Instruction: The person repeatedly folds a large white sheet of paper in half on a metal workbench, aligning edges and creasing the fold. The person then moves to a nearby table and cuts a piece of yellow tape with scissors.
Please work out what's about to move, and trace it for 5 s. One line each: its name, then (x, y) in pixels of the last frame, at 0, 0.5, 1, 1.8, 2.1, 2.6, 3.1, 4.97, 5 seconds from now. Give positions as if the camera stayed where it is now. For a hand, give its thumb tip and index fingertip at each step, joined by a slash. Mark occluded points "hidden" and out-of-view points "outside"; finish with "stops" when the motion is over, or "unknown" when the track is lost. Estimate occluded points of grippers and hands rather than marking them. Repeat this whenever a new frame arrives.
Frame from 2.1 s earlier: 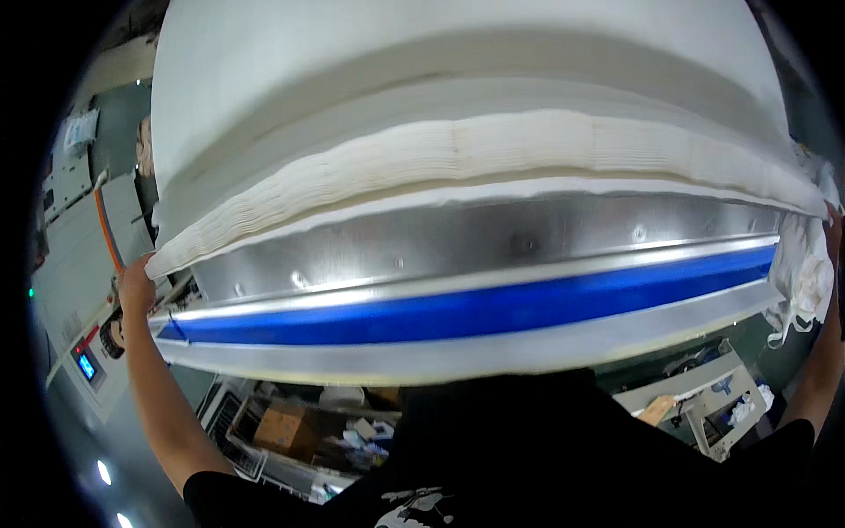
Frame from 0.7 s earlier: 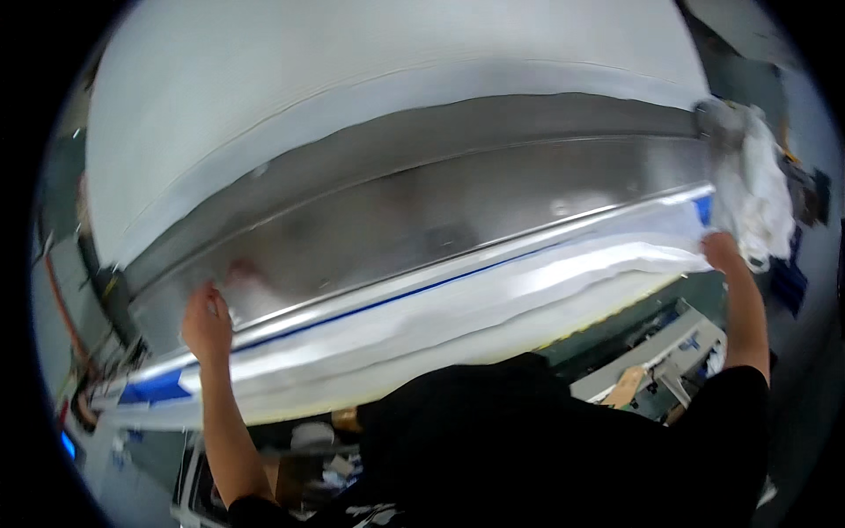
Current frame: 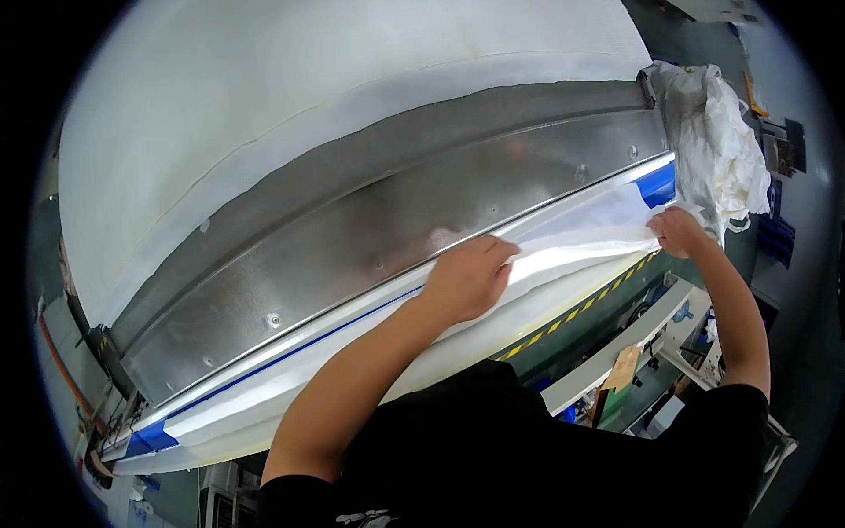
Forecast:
white pleated paper strip: (429, 323) (432, 333) (154, 437) (154, 437) (154, 437) (154, 437) (154, 437) hidden hidden
left hand: (506, 269)/(512, 252) (520, 263)/(504, 277) (234, 280)/(237, 266) (162, 304)/(149, 300) (162, 305)/(148, 300) (120, 309)/(101, 308) (115, 307)/(98, 299) (101, 336)/(103, 326) (98, 339)/(100, 328)
right hand: (662, 239)/(654, 230) (627, 265)/(614, 247) (570, 222)/(569, 206) (120, 275)/(123, 263) (99, 279)/(102, 270) (99, 275)/(101, 267) (98, 272)/(101, 263) (668, 88)/(655, 71) (672, 88)/(660, 70)

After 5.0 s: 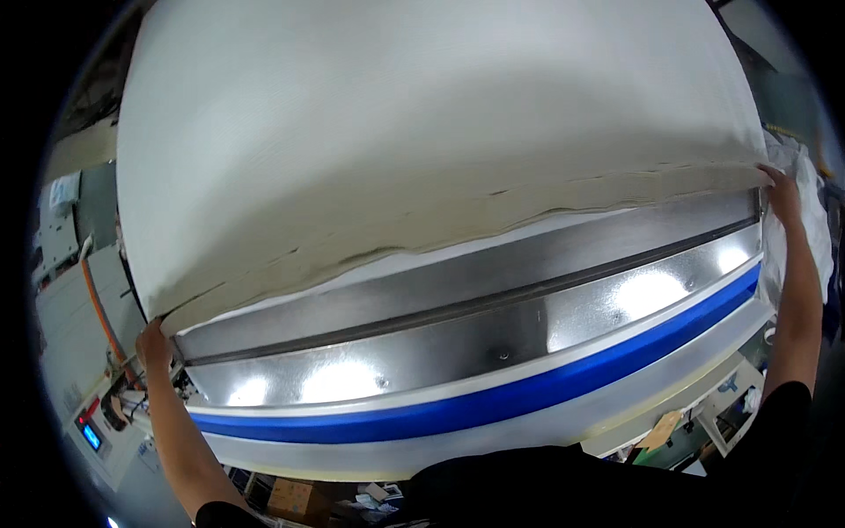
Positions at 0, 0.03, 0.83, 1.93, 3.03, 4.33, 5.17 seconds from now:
white pleated paper strip: (462, 222) (460, 219) (481, 393) (511, 360) (254, 440) stops
left hand: (154, 330)/(158, 319) (151, 333)/(155, 321) (233, 444)/(236, 440) (480, 355)/(488, 345) (234, 328)/(215, 320) (176, 314)/(156, 302) (183, 322)/(169, 316)
right hand: (769, 185)/(761, 164) (773, 185)/(765, 163) (765, 306)/(760, 297) (722, 326)/(719, 305) (215, 300)/(214, 284) (160, 273)/(162, 265) (158, 276)/(160, 266)

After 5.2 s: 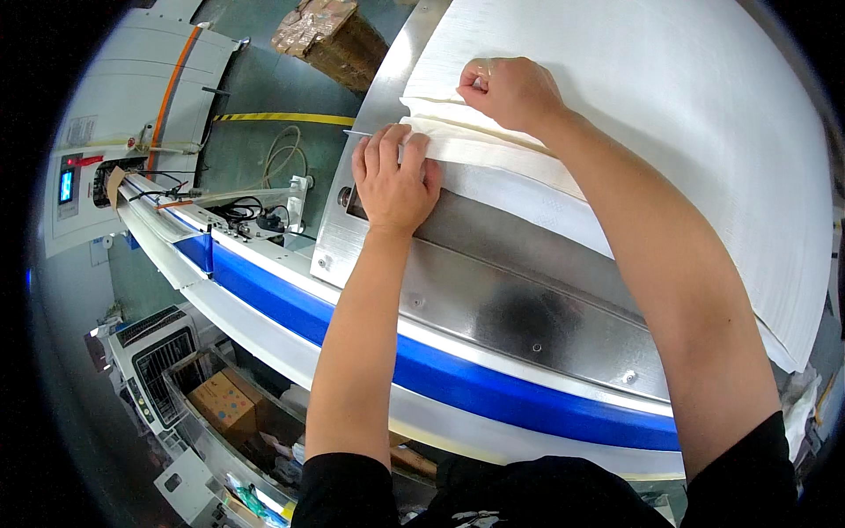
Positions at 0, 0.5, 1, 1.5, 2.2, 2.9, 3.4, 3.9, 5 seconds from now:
white pleated paper strip: (548, 178) (593, 233) (628, 282) (628, 303) (613, 366) (557, 419) (597, 423) (573, 414) (573, 414)
left hand: (426, 160)/(423, 136) (393, 166)/(417, 128) (325, 134)/(327, 125) (304, 135)/(302, 131) (265, 251)/(278, 239) (318, 324)/(312, 318) (500, 298)/(499, 281) (479, 271)/(478, 250) (499, 236)/(484, 204)
right hand: (464, 90)/(469, 85) (689, 262)/(694, 257) (783, 344)/(780, 340) (784, 377)/(787, 364) (780, 439)/(783, 427) (747, 457)/(747, 456) (719, 462)/(722, 451) (720, 435)/(725, 427) (458, 101)/(466, 99)

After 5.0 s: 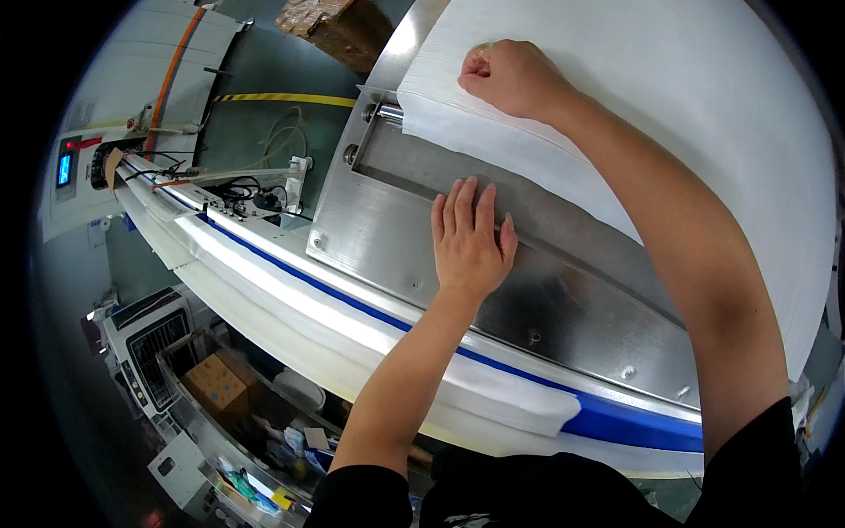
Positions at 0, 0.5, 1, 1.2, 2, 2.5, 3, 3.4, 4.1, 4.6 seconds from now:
white pleated paper strip: hidden hidden (559, 156) (577, 201) (712, 306) (718, 313) (746, 332) (633, 429) (518, 400) (581, 399)
left hand: (505, 220)/(491, 186) (445, 123)/(439, 81) (439, 127)/(435, 93) (432, 143)/(439, 114) (337, 102)/(338, 99) (304, 120)/(303, 109) (272, 124)/(292, 108) (278, 306)/(286, 300) (314, 259)/(308, 245) (454, 266)/(454, 244)
right hand: (468, 79)/(477, 78) (478, 74)/(480, 71) (475, 72)/(480, 69) (494, 116)/(498, 108) (783, 351)/(777, 353) (778, 381)/(781, 371) (795, 419)/(800, 405) (748, 461)/(749, 452) (725, 472)/(727, 468) (723, 456)/(729, 449)

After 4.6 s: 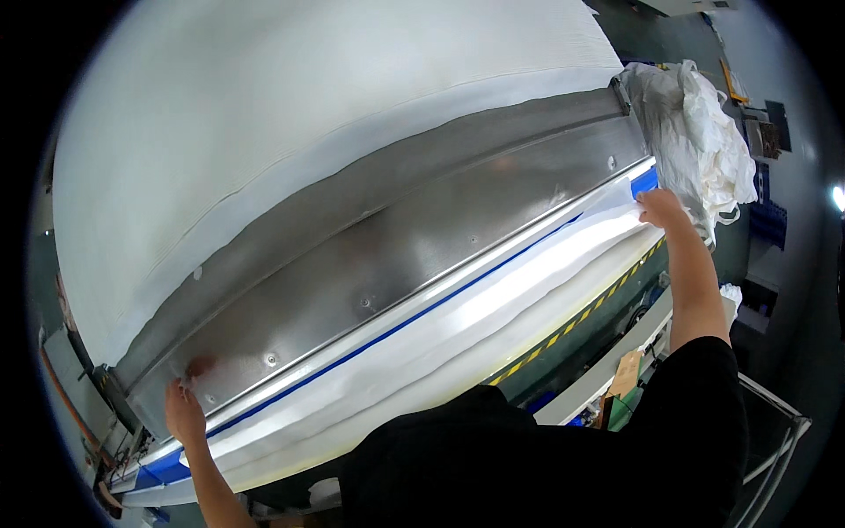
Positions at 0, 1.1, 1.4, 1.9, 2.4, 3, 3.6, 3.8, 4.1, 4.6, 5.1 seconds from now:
white pleated paper strip: (422, 333) (235, 448) (235, 448) (235, 448) (235, 448) (235, 448) hidden hidden hidden hidden hidden
white pleated paper strip: hidden hidden hidden hidden hidden (229, 252) (357, 184) (362, 190) (337, 196) (333, 303) (388, 377)
left hand: (183, 394)/(176, 382) (157, 353)/(144, 347) (159, 357)/(145, 351) (161, 354)/(145, 349) (115, 350)/(97, 341) (124, 381)/(111, 357) (110, 382)/(107, 374) (111, 384)/(108, 376) (105, 388)/(105, 377) (128, 455)/(128, 440) (201, 482)/(202, 477)
right hand: (643, 218)/(642, 204) (415, 201)/(412, 188) (143, 316)/(144, 304) (98, 323)/(99, 311) (97, 320)/(97, 311) (227, 218)/(238, 205) (583, 79)/(586, 79) (609, 88)/(604, 83) (624, 94)/(615, 81) (691, 142)/(680, 126) (666, 211)/(661, 207)

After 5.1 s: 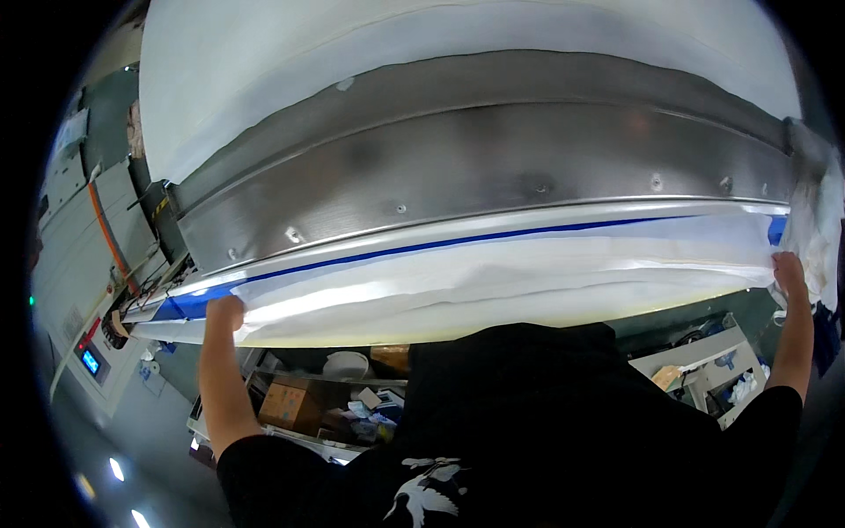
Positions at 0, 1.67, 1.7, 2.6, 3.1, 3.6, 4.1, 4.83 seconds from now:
white pleated paper strip: (495, 275) (539, 257) (539, 257) (337, 272) (281, 299) (263, 310) (230, 326) (172, 314)
left hand: (233, 320)/(236, 315) (277, 201)/(275, 184) (279, 200)/(276, 183) (390, 243)/(389, 225) (453, 304)/(459, 284) (450, 314)/(453, 293) (393, 255)/(386, 235) (253, 180)/(236, 171)
right hand: (777, 265)/(775, 259) (757, 236)/(763, 216) (753, 235)/(759, 216) (560, 246)/(573, 226) (481, 304)/(480, 283) (416, 232)/(401, 272) (466, 222)/(456, 237) (184, 135)/(191, 124)

